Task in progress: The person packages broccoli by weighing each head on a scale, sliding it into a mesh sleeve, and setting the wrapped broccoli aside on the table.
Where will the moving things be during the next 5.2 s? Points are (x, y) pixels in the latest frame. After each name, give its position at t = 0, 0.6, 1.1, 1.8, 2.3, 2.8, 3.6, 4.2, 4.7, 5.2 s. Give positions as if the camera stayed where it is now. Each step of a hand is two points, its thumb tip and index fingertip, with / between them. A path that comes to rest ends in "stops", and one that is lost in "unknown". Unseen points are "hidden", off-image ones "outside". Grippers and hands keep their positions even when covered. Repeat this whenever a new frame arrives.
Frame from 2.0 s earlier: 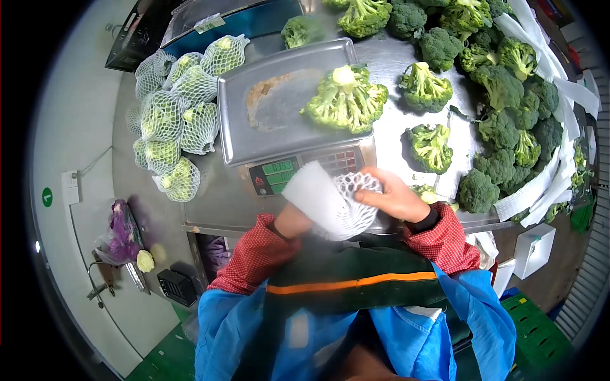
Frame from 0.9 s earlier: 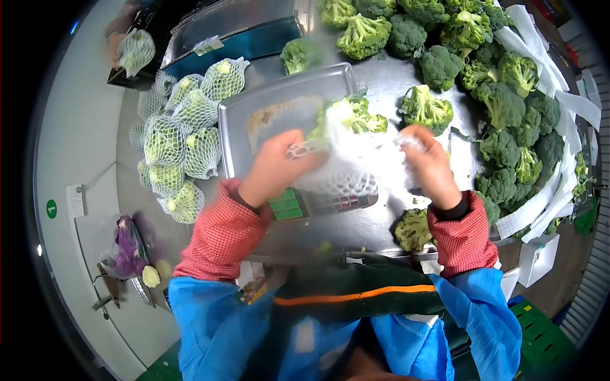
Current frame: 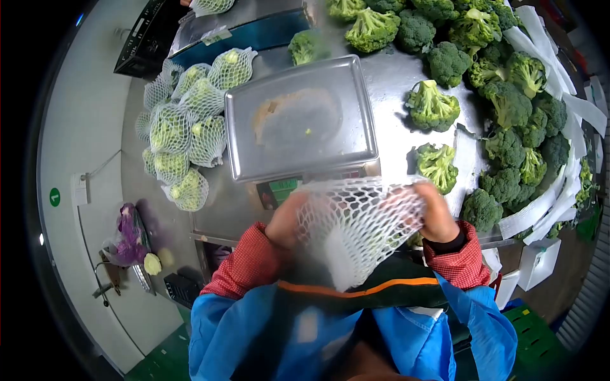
white foam mesh sleeve: (356, 225) (351, 173) (351, 154) (346, 137) (343, 136) (223, 62) (200, 58) stops
large broccoli head: (343, 233) (355, 174) (350, 161) (346, 136) (342, 136) (220, 63) (197, 61) stops
round broccoli head: (481, 211) (481, 211) (481, 211) (481, 211) (481, 211) (481, 211) (479, 209) (334, 120) (349, 134) (349, 134)
white foam mesh sleeve: (467, 167) (467, 167) (467, 167) (467, 167) (467, 167) (467, 167) (467, 167) (467, 167) (468, 162) (429, 226)
left hand: (316, 191)/(336, 189) (315, 182)/(326, 169) (301, 156)/(316, 147) (254, 141)/(264, 137) (332, 139)/(310, 105) (218, 66)/(204, 68) (328, 142)/(327, 119) (379, 228)/(383, 218) (423, 209)/(427, 194) (443, 187)/(443, 185)
right hand: (421, 180)/(391, 192) (385, 153)/(360, 150) (398, 128)/(370, 141) (419, 132)/(412, 136) (378, 133)/(386, 120) (335, 131)/(342, 102) (476, 219)/(489, 202) (342, 163)/(350, 141) (474, 166)/(481, 166) (457, 183)/(463, 173)

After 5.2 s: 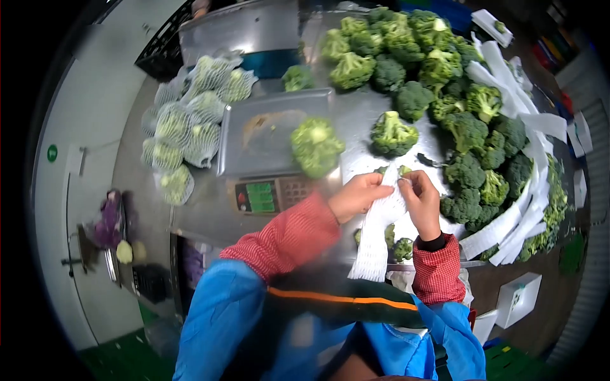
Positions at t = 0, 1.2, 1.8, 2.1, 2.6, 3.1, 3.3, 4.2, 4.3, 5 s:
white foam mesh sleeve: (378, 225) (325, 231) (364, 258) (366, 257) (391, 281) (408, 269) (410, 269) (397, 272) (381, 265) (339, 254)
small broccoli head: (461, 205) (461, 205) (459, 204) (436, 234) (430, 233) (430, 213) (431, 215) (437, 203) stops
broccoli floret: hidden hidden hidden hidden hidden hidden hidden (419, 171) (384, 146) (305, 125)
left hand: (388, 186)/(390, 187) (337, 197)/(351, 204) (373, 218)/(373, 222) (375, 220)/(375, 224) (405, 235)/(404, 229) (419, 236)/(421, 203) (430, 235)/(432, 194) (400, 230)/(398, 218) (370, 222)/(370, 212) (318, 227)/(324, 217)
right hand: (402, 183)/(408, 176) (339, 248)/(335, 241) (464, 203)/(479, 202) (431, 253)/(445, 249) (442, 232)/(452, 231) (429, 218)/(436, 219) (436, 216)/(440, 218) (418, 186)/(426, 188) (385, 163)/(400, 167) (302, 120)/(310, 119)

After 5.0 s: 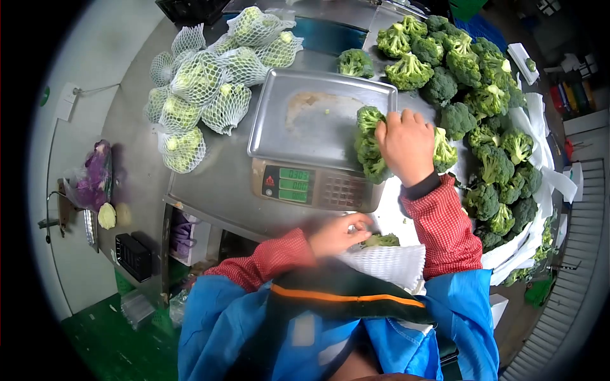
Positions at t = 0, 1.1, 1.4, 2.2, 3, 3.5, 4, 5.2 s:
white foam mesh sleeve: (386, 265) (338, 254) (363, 238) (287, 185) (283, 145) (355, 132) (393, 135) (379, 132)
broccoli floret: (370, 121) (329, 103) (329, 103) (329, 103) (323, 125) hidden hidden hidden
left hand: (368, 235)/(371, 224) (378, 192)/(385, 184) (370, 228)/(374, 223) (287, 190)/(291, 185) (287, 142)/(295, 130) (346, 126)/(349, 104) (375, 104)/(370, 101) (358, 108)/(366, 120)
right hand: (386, 123)/(395, 124) (389, 213)/(382, 203) (413, 207)/(399, 201) (332, 180)/(334, 159) (324, 147)/(332, 117) (397, 166)/(399, 156) (424, 149)/(419, 145) (413, 142)/(404, 144)

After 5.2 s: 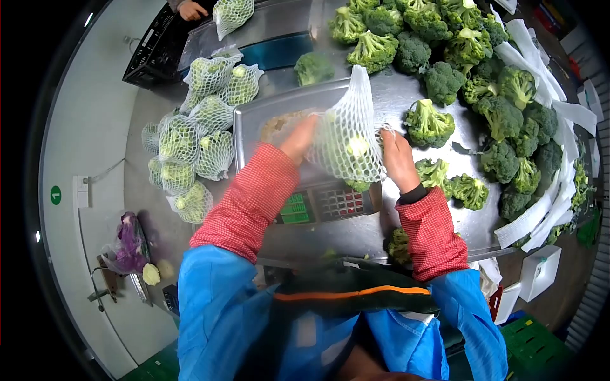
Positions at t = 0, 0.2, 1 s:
round broccoli head: (353, 156) (340, 182) (322, 275)
white foam mesh sleeve: (349, 133) (341, 171) (331, 268)
left hand: (318, 118)/(334, 125) (309, 146)/(327, 147) (291, 235)/(316, 232)
right hand: (385, 132)/(381, 136) (385, 159)/(377, 158) (385, 235)/(364, 238)

